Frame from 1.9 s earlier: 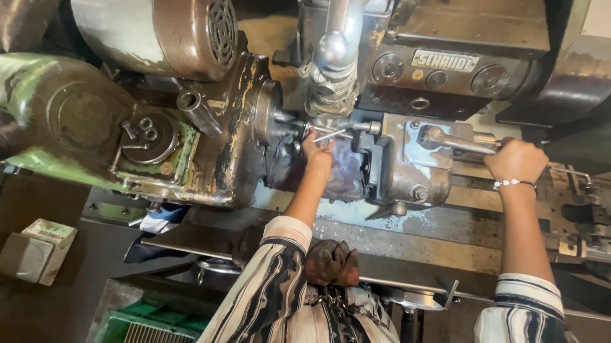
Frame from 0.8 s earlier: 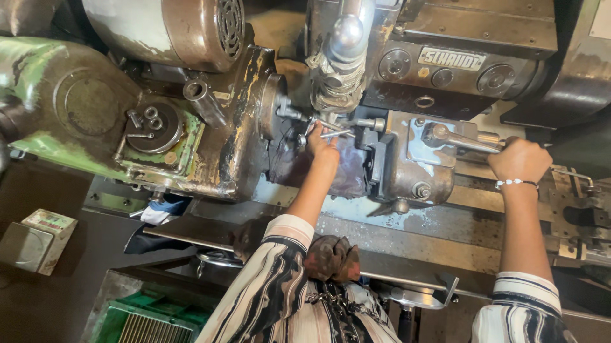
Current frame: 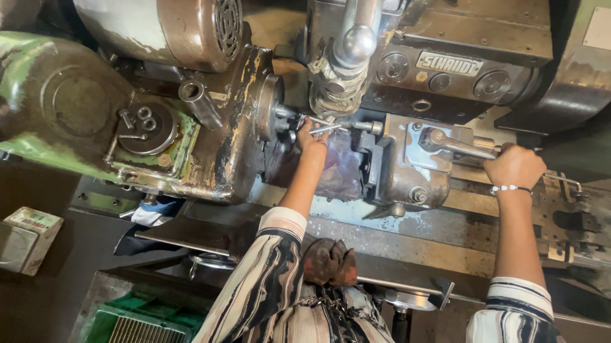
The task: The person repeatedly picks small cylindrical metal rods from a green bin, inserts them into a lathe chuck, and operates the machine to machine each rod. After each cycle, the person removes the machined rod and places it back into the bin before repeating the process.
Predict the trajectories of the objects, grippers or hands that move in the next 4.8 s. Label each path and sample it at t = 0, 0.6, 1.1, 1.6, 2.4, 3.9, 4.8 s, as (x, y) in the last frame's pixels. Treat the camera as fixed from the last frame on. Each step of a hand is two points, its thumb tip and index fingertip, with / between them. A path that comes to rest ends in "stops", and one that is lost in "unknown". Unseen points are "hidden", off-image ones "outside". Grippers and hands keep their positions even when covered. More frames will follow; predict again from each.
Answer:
metal rod: (325, 130) (322, 130) (320, 129) (321, 128) (310, 150) outside outside
small metal clamp collar: (291, 136) (287, 137) (287, 137) (283, 137) (278, 137) outside outside
metal lever with black knob: (467, 148) (465, 149) (461, 161) (460, 160) (471, 154) hidden hidden
left hand: (308, 113)/(306, 112) (305, 116)/(305, 113) (303, 117)/(302, 115) (302, 116)/(302, 113) (294, 119)/(297, 120) (189, 338)/outside outside
right hand: (493, 161)/(502, 158) (488, 161)/(503, 158) (482, 183)/(492, 188) (485, 178)/(495, 177) (441, 296)/(444, 295) (216, 323)/(214, 336) (195, 338)/outside

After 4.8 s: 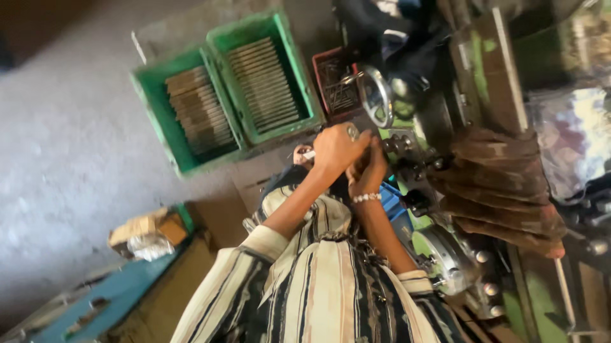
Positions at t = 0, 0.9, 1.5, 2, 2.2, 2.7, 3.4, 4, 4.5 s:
metal rod: (329, 145) (275, 103) hidden hidden hidden hidden hidden hidden hidden
metal rod: hidden hidden hidden hidden (210, 132) (318, 133) (351, 173) (354, 170) (371, 149)
small metal clamp collar: (352, 132) (402, 195) (396, 198) (387, 197) (385, 191) (380, 136) (380, 153) (383, 188) (394, 175)
metal hex key: hidden (416, 202) (410, 200) (402, 199) (398, 197) (390, 148) (390, 169) hidden hidden
left hand: (367, 132)/(354, 141) (285, 110)/(296, 96) (220, 136)/(223, 119) (232, 131)/(235, 127) (221, 137)/(225, 126) (331, 123)/(328, 116) (377, 138)/(362, 166) (386, 202)/(390, 178) (400, 181)/(406, 161)
right hand: (370, 143)/(367, 158) (415, 200)/(419, 201) (407, 197)/(411, 197) (399, 198)/(401, 197) (396, 195)/(398, 194) (385, 142)/(386, 143) (388, 172)/(395, 171) (393, 178)/(386, 192) (408, 164)/(402, 181)

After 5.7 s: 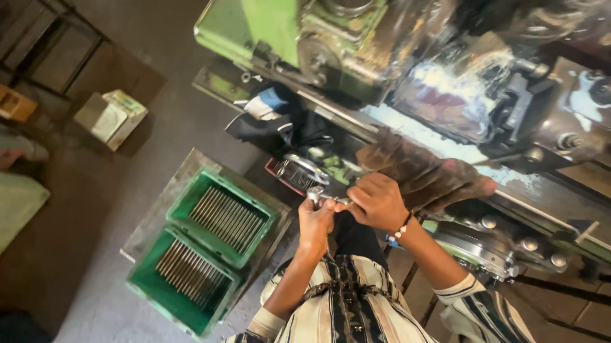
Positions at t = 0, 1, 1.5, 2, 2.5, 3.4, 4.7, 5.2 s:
metal rod: hidden (495, 41) (495, 41) (485, 45) (473, 74) (480, 68) (460, 81) (361, 100)
metal rod: (322, 219) (469, 146) (489, 93) (499, 60) (485, 66) (491, 56) (489, 46) (489, 46)
small metal clamp collar: (315, 194) (484, 126) (499, 60) (478, 53) (462, 47) (467, 43) (465, 37) (465, 37)
small metal clamp collar: hidden (453, 41) (453, 41) (453, 41) (439, 60) (439, 67) (440, 54) (356, 96)
metal hex key: (339, 200) (507, 145) hidden hidden hidden hidden hidden hidden
left hand: (333, 197)/(328, 204) (482, 142)/(478, 158) (492, 74)/(492, 74) (493, 37)/(492, 37) (472, 49)/(471, 49) (470, 45)/(467, 44) (462, 42)/(461, 46) (381, 93)/(372, 98)
right hand: (346, 201)/(355, 195) (511, 152)/(527, 158) outside outside outside outside outside (485, 203)/(497, 201)

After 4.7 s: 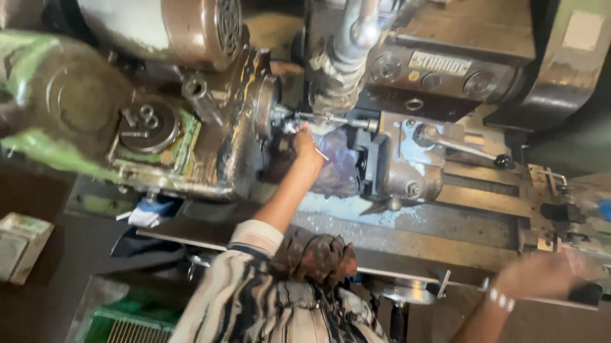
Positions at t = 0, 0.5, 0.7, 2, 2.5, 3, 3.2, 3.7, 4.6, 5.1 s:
metal rod: (316, 149) (183, 247) (163, 303) outside outside outside outside hidden hidden hidden
small metal clamp collar: (290, 128) (187, 232) (169, 289) outside (200, 342) (246, 321) (250, 328) (256, 326) outside outside
metal hex key: hidden hidden hidden hidden (211, 339) (259, 314) (262, 320) (268, 318) (231, 340) outside
left hand: (303, 115)/(306, 117) (206, 229)/(205, 229) (183, 280)/(177, 287) outside (195, 338)/(218, 336) outside/(171, 331) outside/(171, 338) outside outside outside
right hand: (554, 252)/(554, 245) (385, 249)/(395, 241) (353, 266)/(356, 254) outside (202, 341)/(208, 332) (255, 315)/(258, 312) (259, 320)/(261, 317) (264, 317)/(266, 314) (229, 340)/(231, 336) outside

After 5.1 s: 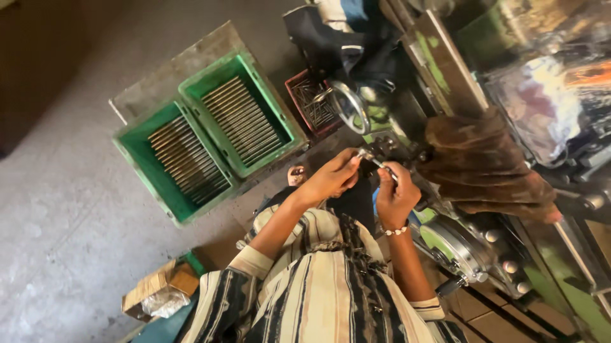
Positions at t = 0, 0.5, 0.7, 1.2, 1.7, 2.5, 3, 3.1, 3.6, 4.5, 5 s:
metal rod: (347, 169) (346, 184) (345, 184) (350, 182) (365, 182) (401, 185) (405, 135) (422, 134) (538, 169) outside (592, 105)
small metal clamp collar: (364, 153) (362, 166) (363, 166) (366, 168) (376, 178) (403, 223) (415, 128) (431, 128) (572, 161) outside outside
metal hex key: (382, 167) (375, 182) (375, 183) (378, 183) (381, 184) (428, 164) (460, 150) (477, 151) (538, 178) outside hidden
left hand: (357, 158)/(364, 158) (353, 160)/(365, 169) (351, 159)/(364, 171) (355, 161)/(364, 173) (374, 187)/(370, 167) (381, 221)/(399, 205) (394, 112)/(385, 137) (409, 111)/(396, 139) (531, 169)/(514, 167) outside (604, 77)/(601, 76)
right hand: (383, 168)/(385, 164) (372, 181)/(377, 177) (373, 182)/(378, 178) (374, 183)/(381, 180) (395, 188)/(382, 194) (383, 209)/(383, 222) (453, 168)/(461, 166) (472, 166)/(482, 165) (532, 191)/(548, 186) outside outside

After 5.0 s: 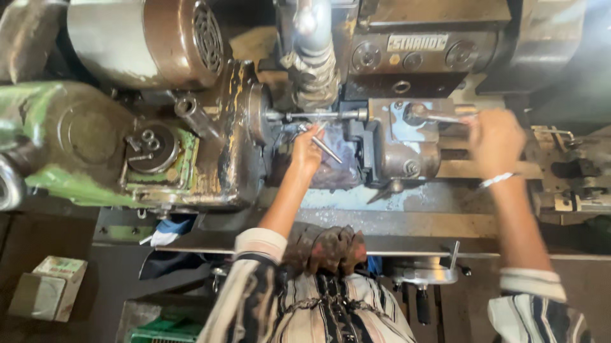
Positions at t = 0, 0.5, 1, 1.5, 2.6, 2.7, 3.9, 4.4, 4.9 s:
metal rod: (313, 115) (324, 124) (321, 135) (320, 133) (316, 123) (316, 124) (211, 200) (196, 325) outside
metal rod: (325, 148) (323, 119) (320, 127) (319, 124) (316, 113) (316, 113) (311, 117) (311, 117) hidden
small metal clamp collar: (288, 116) (292, 120) (289, 141) (289, 140) (285, 134) (284, 135) (215, 191) (195, 320) outside
small metal clamp collar: (305, 129) (300, 126) (296, 124) (297, 121) (292, 115) (291, 115) (284, 118) hidden hidden
left hand: (314, 126)/(315, 125) (313, 101)/(312, 101) (300, 117)/(298, 117) (300, 115)/(298, 117) (292, 108)/(296, 110) (292, 108)/(295, 110) (233, 199)/(218, 191) (217, 301)/(216, 313) (219, 342)/outside
right hand: (462, 120)/(476, 128) (473, 139)/(483, 139) (475, 120)/(483, 121) (474, 120)/(486, 123) (475, 119)/(487, 119) (475, 127)/(488, 127) (409, 223)/(415, 216) (277, 294)/(278, 297) (241, 322)/(242, 338)

